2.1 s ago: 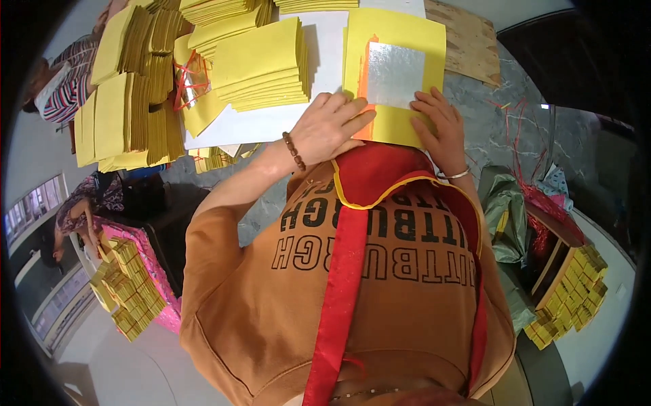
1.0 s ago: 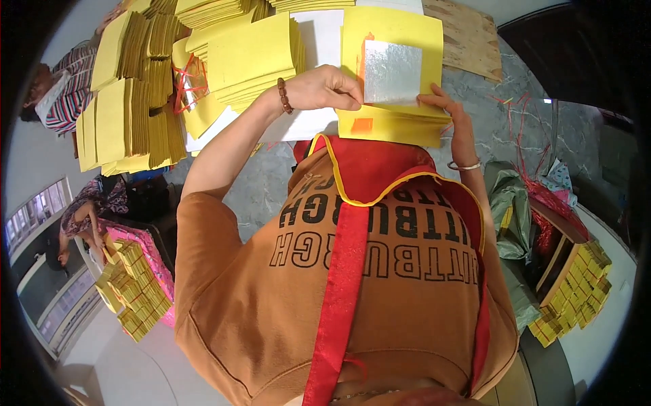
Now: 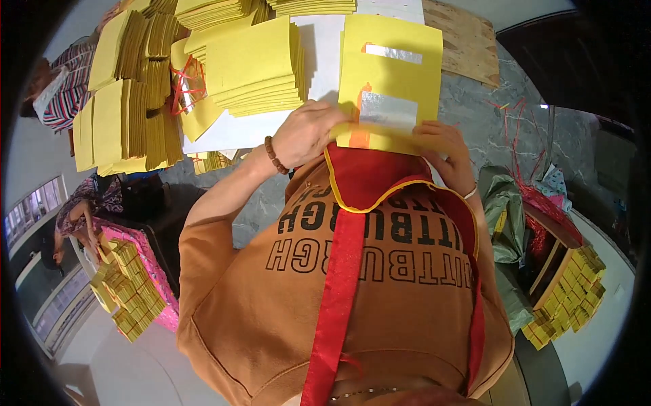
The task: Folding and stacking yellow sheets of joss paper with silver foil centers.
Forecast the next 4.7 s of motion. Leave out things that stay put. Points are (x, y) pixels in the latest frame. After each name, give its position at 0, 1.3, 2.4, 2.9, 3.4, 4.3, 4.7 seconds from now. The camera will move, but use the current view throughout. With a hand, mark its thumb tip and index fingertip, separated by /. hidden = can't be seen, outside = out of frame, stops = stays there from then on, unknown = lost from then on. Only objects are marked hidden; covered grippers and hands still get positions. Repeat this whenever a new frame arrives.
yellow joss paper sheet with silver foil: (388, 107) (389, 108) (392, 97) (243, 62) hidden hidden hidden
stack of folded yellow joss paper: (253, 66) (253, 66) (253, 66) (253, 66) (267, 76) (266, 86) (270, 106)
left hand: (343, 133)/(353, 122) (382, 145)/(393, 101) (378, 114)/(395, 93) (229, 80)/(238, 57) (242, 82)/(229, 66) (243, 99)/(243, 80) (251, 126)/(243, 75)
right hand: (422, 152)/(420, 137) (418, 116)/(427, 92) (455, 129)/(441, 109) (325, 70)/(333, 48) (289, 57)/(296, 50) (293, 87)/(317, 66) (282, 130)/(321, 74)

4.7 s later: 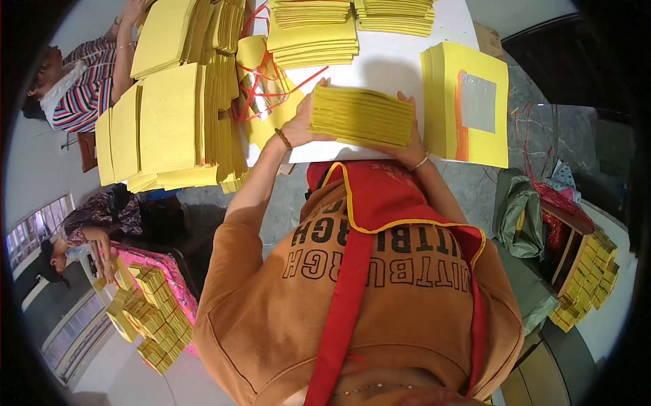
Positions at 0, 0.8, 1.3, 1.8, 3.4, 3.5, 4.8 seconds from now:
stack of folded yellow joss paper: (362, 117) (373, 92) (365, 104) (364, 104) (359, 106) (359, 102) (379, 90)
left hand: (336, 136)/(325, 82) (343, 120)/(326, 71) (328, 118)/(322, 81) (323, 134)/(334, 121) (310, 92)/(297, 74) (298, 86)/(295, 71) (354, 79)/(333, 62)
right hand: (373, 141)/(412, 90) (383, 125)/(386, 100) (381, 123)/(399, 99) (383, 122)/(399, 98) (382, 119)/(381, 102) (385, 116)/(380, 103) (404, 102)/(378, 101)

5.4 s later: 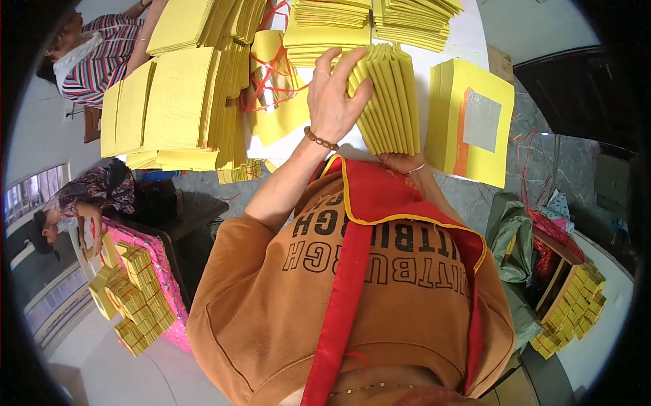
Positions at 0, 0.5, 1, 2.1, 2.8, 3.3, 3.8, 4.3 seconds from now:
stack of folded yellow joss paper: (387, 98) (385, 98) (381, 80) (370, 105) (415, 98) (455, 66) outside hidden
left hand: (366, 83)/(355, 54) (339, 103)/(331, 52) (347, 103)/(322, 63) (363, 134)/(349, 88) (398, 108)/(374, 58) (449, 59)/(417, 24) outside unknown
right hand: (405, 114)/(381, 111) (402, 126)/(403, 109) (397, 114)/(394, 97) (362, 134)/(386, 97) (417, 112)/(437, 82) (470, 67)/(463, 44) outside unknown

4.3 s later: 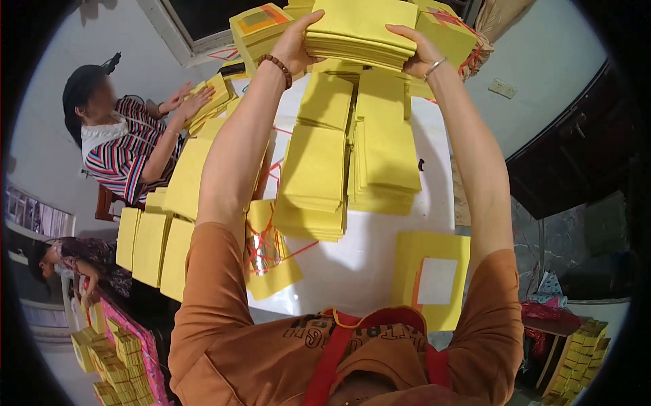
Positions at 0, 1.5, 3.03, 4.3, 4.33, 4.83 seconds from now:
stack of folded yellow joss paper: (361, 32) (341, 64) (348, 68) (337, 67) (340, 67) (343, 66)
left hand: (317, 13)/(326, 23) (315, 52)/(318, 59) (325, 54)/(314, 55) (308, 45)/(309, 49) (312, 45)/(310, 49) (345, 96)/(358, 57)
right hand: (387, 24)/(379, 31) (364, 51)/(362, 65) (381, 64)/(372, 74) (392, 99)/(388, 114) (390, 99)/(386, 114) (387, 101)/(390, 109)

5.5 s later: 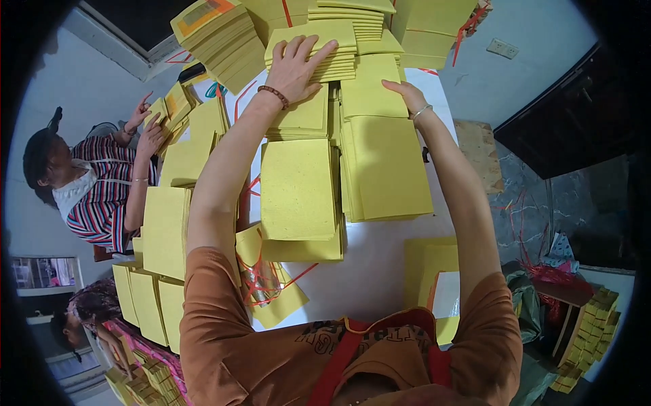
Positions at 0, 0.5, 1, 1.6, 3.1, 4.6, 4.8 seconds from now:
left hand: (318, 82)/(336, 43) (319, 80)/(340, 44) (318, 74)/(338, 41) (310, 81)/(326, 45) (334, 33)/outside (421, 341)/(432, 327) (418, 340)/(426, 327)
right hand: (383, 82)/(380, 86) (388, 83)/(383, 89) (389, 84)/(382, 89) (389, 82)/(379, 87) (446, 76)/(431, 89) (456, 319)/(456, 305) (453, 312)/(451, 300)

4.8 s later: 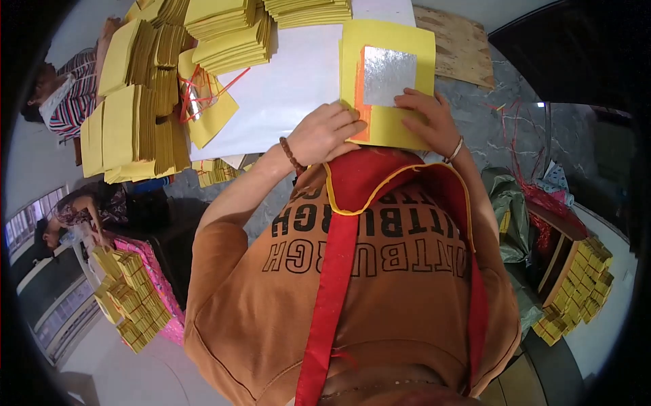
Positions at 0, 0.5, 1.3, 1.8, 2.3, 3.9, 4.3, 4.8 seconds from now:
left hand: (356, 147)/(364, 125) (353, 112)/(355, 114) (355, 111)/(369, 102) (353, 148)/(376, 124) (353, 148)/(375, 124) (346, 96)/(340, 101) (345, 82)/(339, 76) (389, 133)/(401, 98)
right hand: (405, 120)/(400, 104) (449, 86)/(412, 90) (415, 115)/(408, 99) (417, 117)/(409, 107) (418, 115)/(408, 104) (414, 119)/(411, 112) (415, 98)/(425, 85) (413, 99)/(417, 90)

